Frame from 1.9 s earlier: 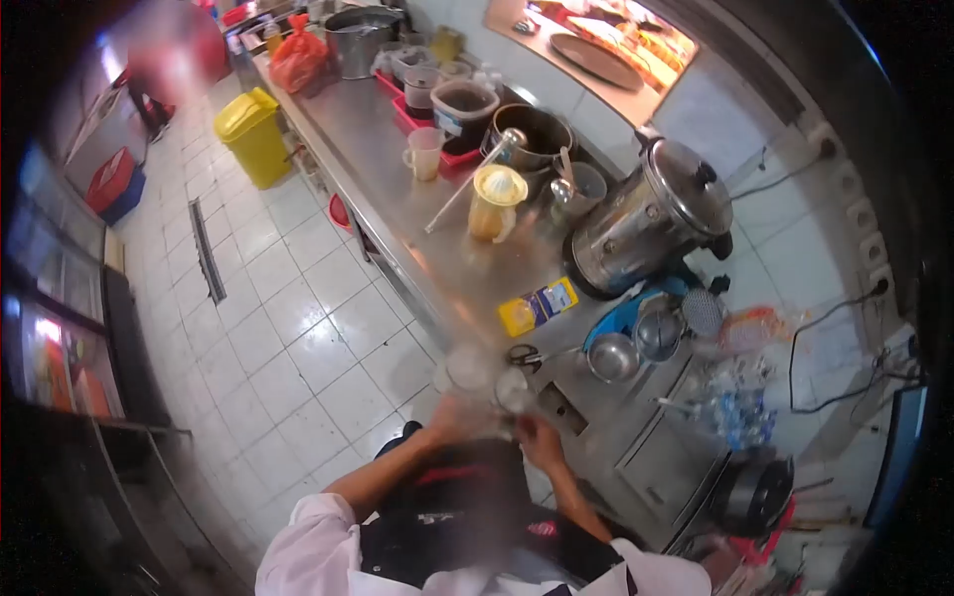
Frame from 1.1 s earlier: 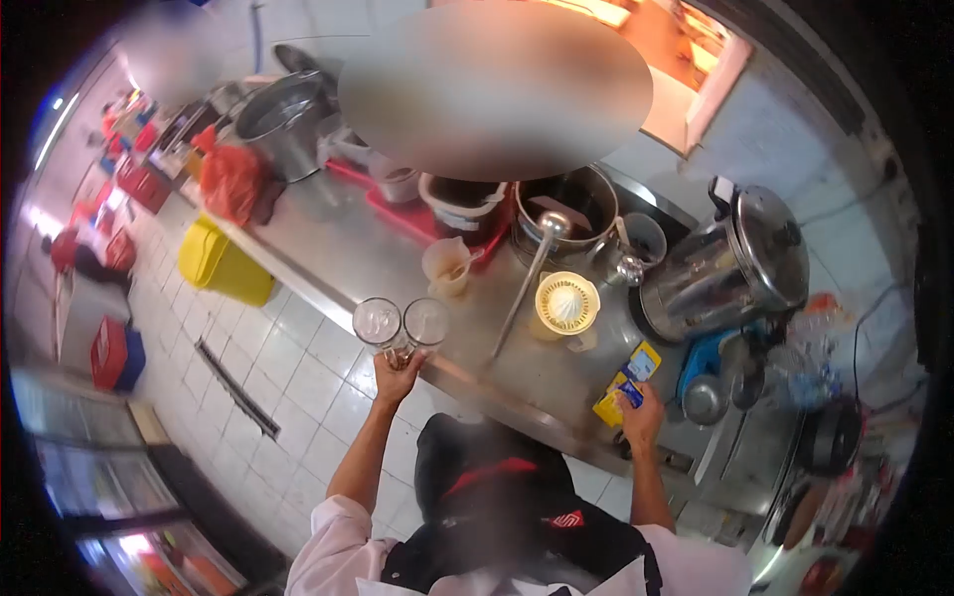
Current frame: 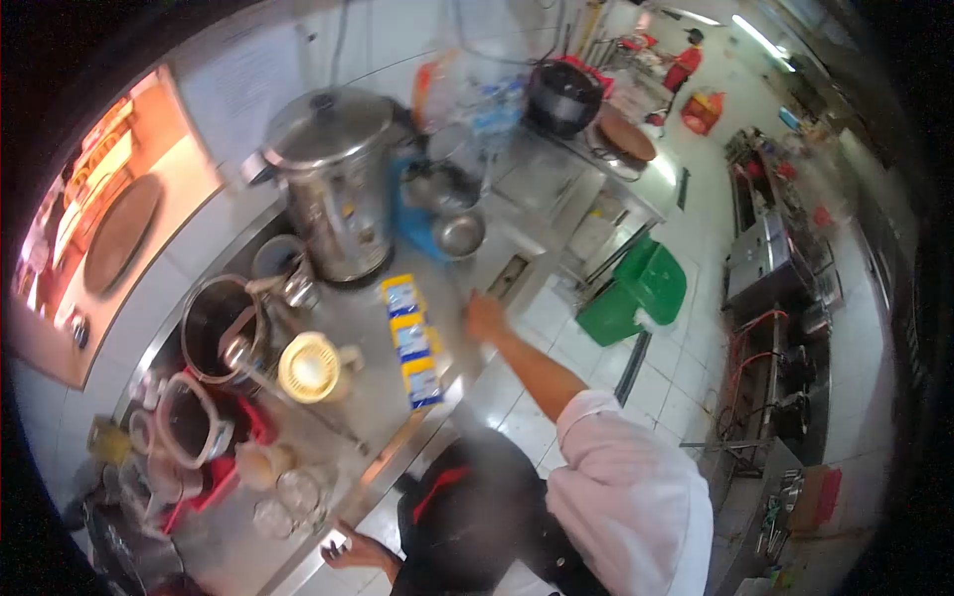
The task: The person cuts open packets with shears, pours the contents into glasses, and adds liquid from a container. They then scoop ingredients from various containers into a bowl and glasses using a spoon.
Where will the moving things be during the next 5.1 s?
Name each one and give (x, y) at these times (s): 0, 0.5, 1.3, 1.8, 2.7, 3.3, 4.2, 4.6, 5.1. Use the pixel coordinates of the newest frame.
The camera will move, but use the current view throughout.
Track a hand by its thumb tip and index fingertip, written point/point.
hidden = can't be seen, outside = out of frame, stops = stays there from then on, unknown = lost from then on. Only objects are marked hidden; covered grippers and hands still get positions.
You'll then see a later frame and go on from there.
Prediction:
single yellow and blue packet: hidden hidden hidden hidden hidden hidden (386, 422) (332, 475) (314, 494)
black-handled scissors: (488, 312) (508, 307) (484, 334) (478, 331) (473, 333) (467, 334) (451, 305) stops
left hand: (336, 522)/(320, 543) (433, 380)/(387, 378) (414, 366)/(412, 369) (424, 352)/(423, 351) (434, 357)/(431, 356) (433, 358)/(432, 356) (388, 416)/(388, 409) (329, 483)/(317, 478) (318, 513)/(303, 511)
right hand: (468, 318)/(473, 298) (520, 325)/(517, 317) (491, 334)/(489, 341) (484, 332)/(478, 340) (485, 345)/(470, 341) (478, 348)/(465, 341) (458, 342)/(436, 322) (349, 488)/(328, 489) (328, 514)/(308, 485)

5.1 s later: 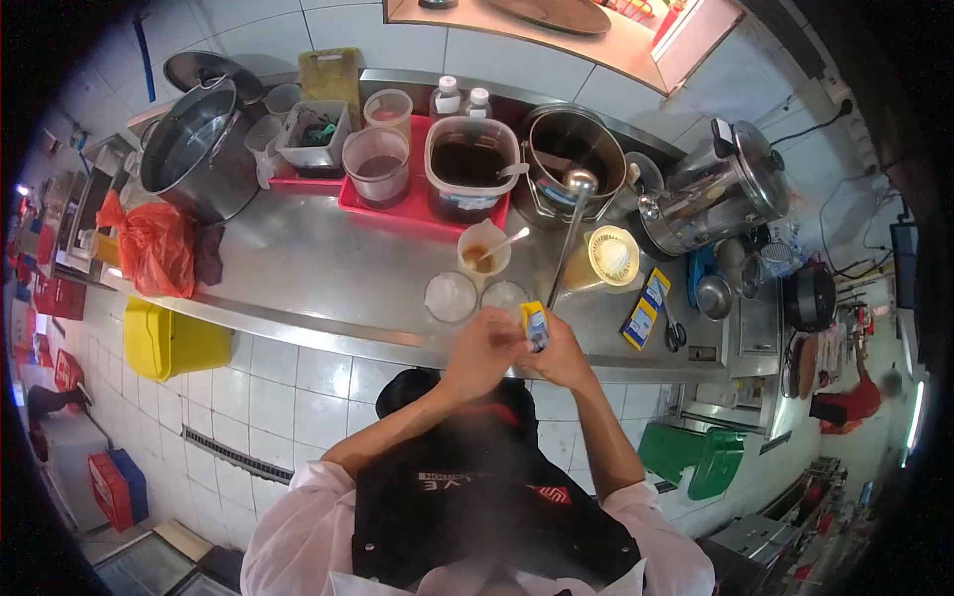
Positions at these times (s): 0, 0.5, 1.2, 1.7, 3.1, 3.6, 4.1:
single yellow and blue packet: (534, 326) (531, 311) (528, 304) (537, 362) (638, 360) (638, 378) (635, 366)
black-handled scissors: (674, 329) (674, 329) (674, 329) (674, 329) (691, 362) (696, 382) (696, 377)
left hand: (523, 341)/(507, 325) (423, 383)/(414, 384) (375, 443)/(375, 452) (539, 378)/(542, 351) (645, 337)/(649, 342) (642, 372)/(634, 372) (636, 367)/(630, 369)
right hand: (515, 350)/(525, 314) (537, 329)/(542, 310) (538, 327)/(539, 314) (535, 363)/(534, 357) (687, 375)/(688, 353) (691, 407)/(688, 382) (690, 402)/(689, 377)

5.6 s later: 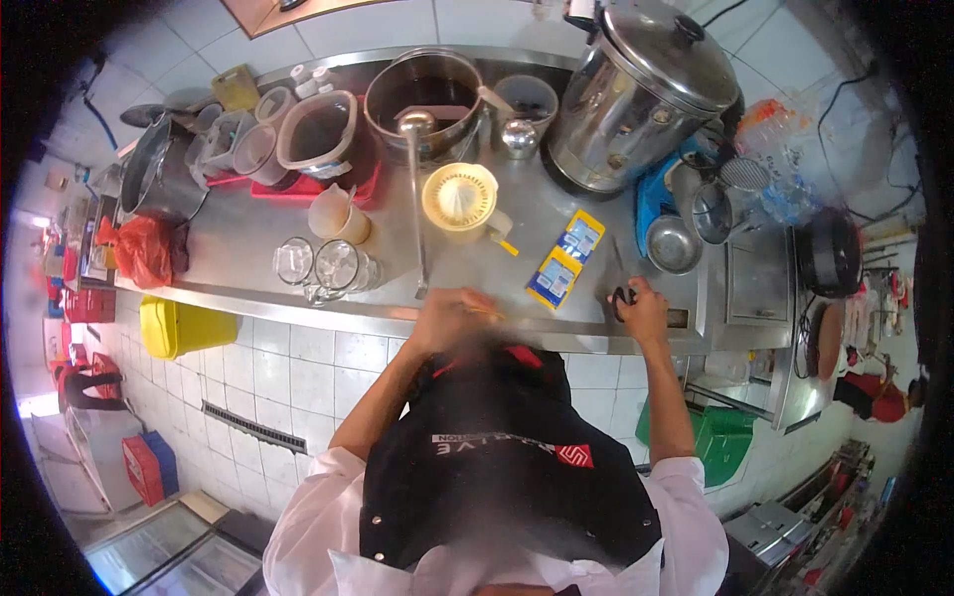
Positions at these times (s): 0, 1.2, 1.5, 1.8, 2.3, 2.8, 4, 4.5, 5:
single yellow and blue packet: (489, 317) (358, 265) (341, 268) (339, 266) (355, 265) (342, 256) (339, 252) (341, 252) hidden
black-handled scissors: (622, 286) (609, 268) stops
left hand: (494, 323)/(493, 314) (302, 302)/(291, 273) (326, 281)/(326, 250) (327, 278)/(325, 247) (337, 273)/(336, 260) (330, 266)/(329, 256) (328, 256)/(320, 243) (326, 248)/(321, 241) (319, 259)/(315, 252)
right hand: (609, 300)/(628, 284) (358, 285)/(365, 264) (353, 293)/(369, 275) (350, 289)/(361, 276) (378, 283)/(385, 274) (369, 283)/(374, 272) (356, 273)/(365, 266) (360, 268)/(371, 261) (364, 275)/(373, 272)

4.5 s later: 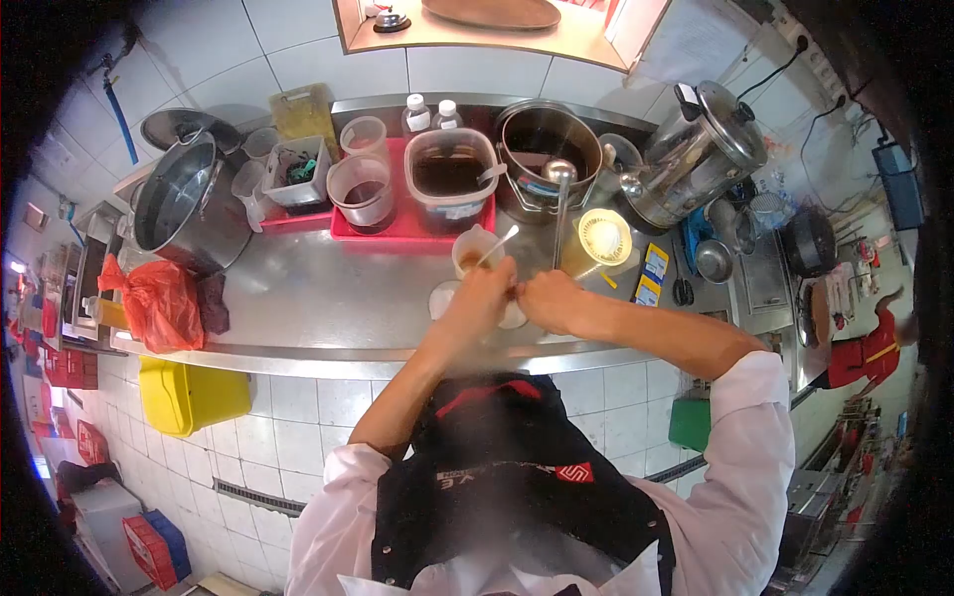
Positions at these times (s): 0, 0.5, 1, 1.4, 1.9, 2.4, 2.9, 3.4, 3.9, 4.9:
clear glass mug with ice: (443, 301) (443, 301) (443, 301) (443, 301) (443, 301) (443, 301) (443, 301) (443, 301) (443, 301) (320, 290)
clear glass mug with ice: (511, 314) (511, 314) (511, 314) (511, 314) (511, 314) (511, 314) (511, 314) (511, 314) (461, 301) (370, 277)
single yellow and blue packet: (516, 291) hidden hidden hidden hidden (545, 295) hidden hidden hidden (621, 308)
left hand: (509, 286)/(507, 279) (511, 297)/(510, 290) (509, 294)/(506, 283) (504, 293)/(503, 282) (504, 292)/(502, 282) (459, 327)/(461, 305) (420, 427)/(416, 427) (478, 362)/(456, 358) (505, 356)/(496, 338) (372, 309)/(375, 324)
right hand: (531, 306)/(534, 299) (533, 313)/(535, 309) (529, 308)/(528, 303) (527, 306)/(525, 301) (526, 310)/(515, 299) (554, 314)/(557, 299) (572, 285)/(573, 265) (375, 191)/(389, 176) (357, 177)/(366, 181) (406, 137)/(399, 146)

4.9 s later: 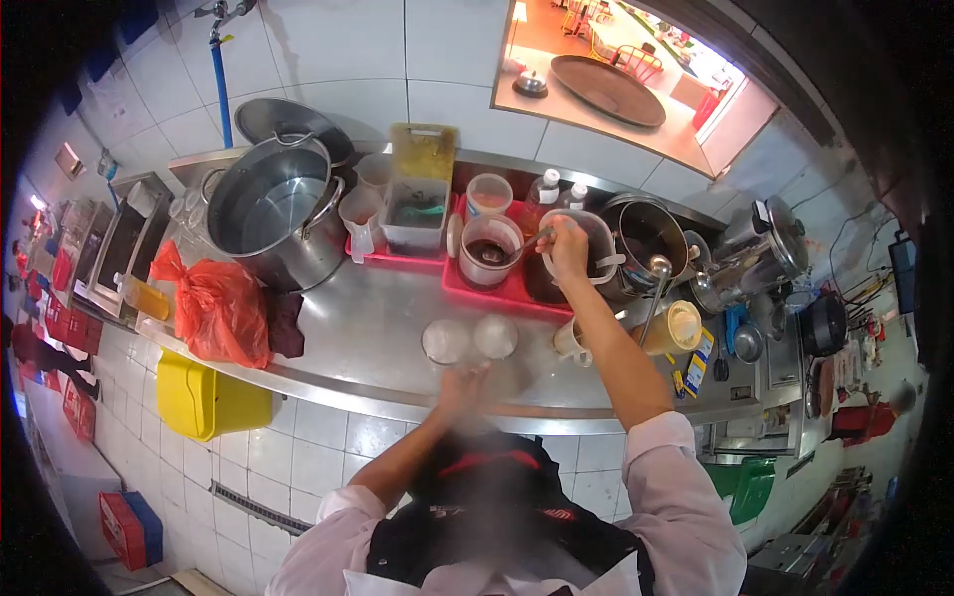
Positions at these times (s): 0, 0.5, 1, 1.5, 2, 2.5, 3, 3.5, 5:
clear glass mug with ice: (446, 343) (431, 307) (432, 305) (432, 306) (424, 310) (402, 307) stops
clear glass mug with ice: (495, 337) (480, 301) (480, 302) (480, 302) (471, 302) (452, 313) stops
small metal ladle: (514, 253) (514, 242) (512, 281) (501, 326) (514, 250) (495, 226) (504, 219) stops
small plastic tub with orange contents: (489, 195) (489, 195) (489, 195) (489, 195) (489, 195) (489, 195) (489, 195) (485, 189) (509, 401)
left hand: (485, 365)/(481, 378) (476, 327)/(468, 344) (476, 327)/(470, 343) (475, 329)/(474, 337) (466, 329)/(467, 335) (444, 344)/(440, 347) (435, 367)/(428, 352) (406, 385)/(392, 361) (526, 416)/(503, 378)
right hand: (555, 216)/(545, 221) (580, 202)/(568, 208) (565, 283)/(552, 291) (520, 398)/(512, 386) (527, 258)/(526, 251) (481, 195)/(498, 187) (496, 198)/(507, 187) (507, 182)/(511, 184) (520, 439)/(522, 421)

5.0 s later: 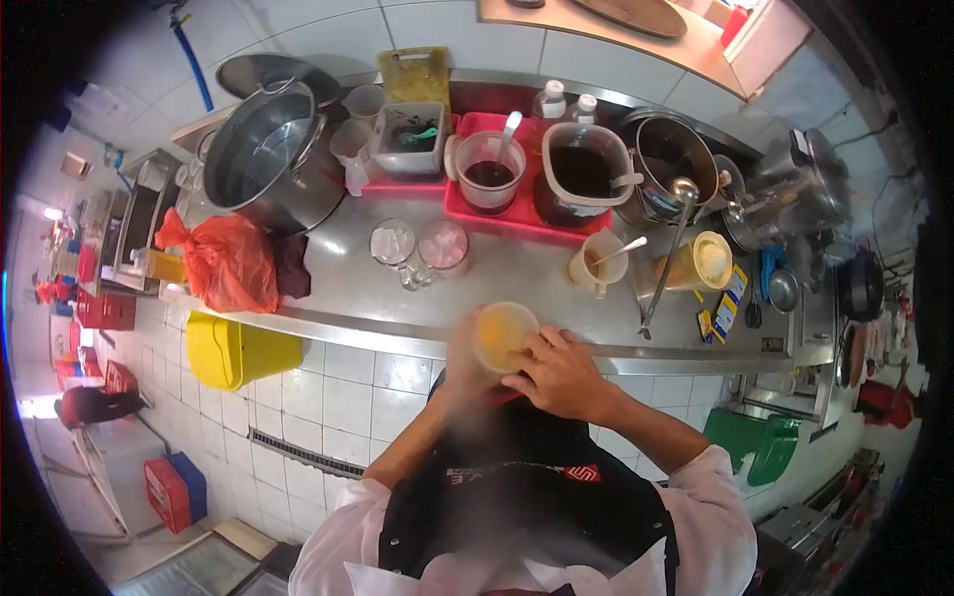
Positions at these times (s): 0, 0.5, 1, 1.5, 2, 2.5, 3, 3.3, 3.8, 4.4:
small plastic tub with orange contents: (504, 337) (487, 330) (471, 310) (469, 301) (470, 303) (493, 297) (488, 149) (483, 65) (501, 103) (501, 112)
yellow plastic spoon: hidden (498, 339) (496, 307) (480, 256) (466, 259) (525, 313) (496, 121) (477, 45) (501, 96) (507, 110)
left hand: (525, 353)/(500, 310) (497, 333)/(481, 309) (497, 328)/(461, 286) (488, 314)/(445, 278) (494, 327)/(446, 279) (518, 326)/(482, 274) (518, 201)/(435, 115) (495, 85)/(451, 49) (503, 124)/(479, 107) (467, 111)/(462, 105)
right hand: (512, 380)/(515, 359) (510, 341)/(510, 330) (526, 292)/(526, 289) (530, 233)/(527, 234) (513, 303)/(497, 295) (556, 325)/(559, 320) (587, 316)/(594, 297) (575, 362)/(577, 351) (557, 394)/(559, 390) (600, 283)/(610, 285)

